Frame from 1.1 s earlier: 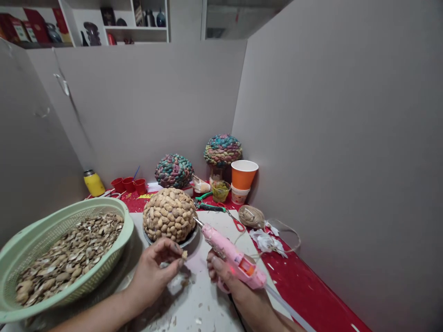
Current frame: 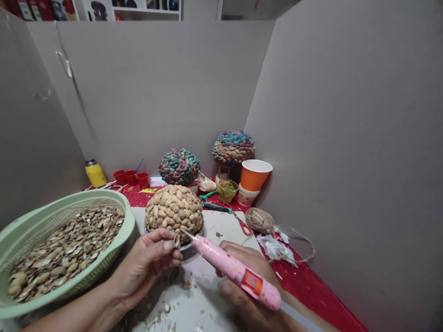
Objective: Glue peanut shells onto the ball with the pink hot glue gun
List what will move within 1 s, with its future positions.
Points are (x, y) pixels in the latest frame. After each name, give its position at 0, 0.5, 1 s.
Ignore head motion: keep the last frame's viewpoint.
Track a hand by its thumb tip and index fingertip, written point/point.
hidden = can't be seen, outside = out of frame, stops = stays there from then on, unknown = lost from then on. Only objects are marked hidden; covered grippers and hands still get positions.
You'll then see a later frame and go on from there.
pink hot glue gun: (234, 270) (225, 281) (224, 283)
right hand: (223, 286)/(227, 289) (209, 291)/(222, 290) (205, 283)/(221, 289)

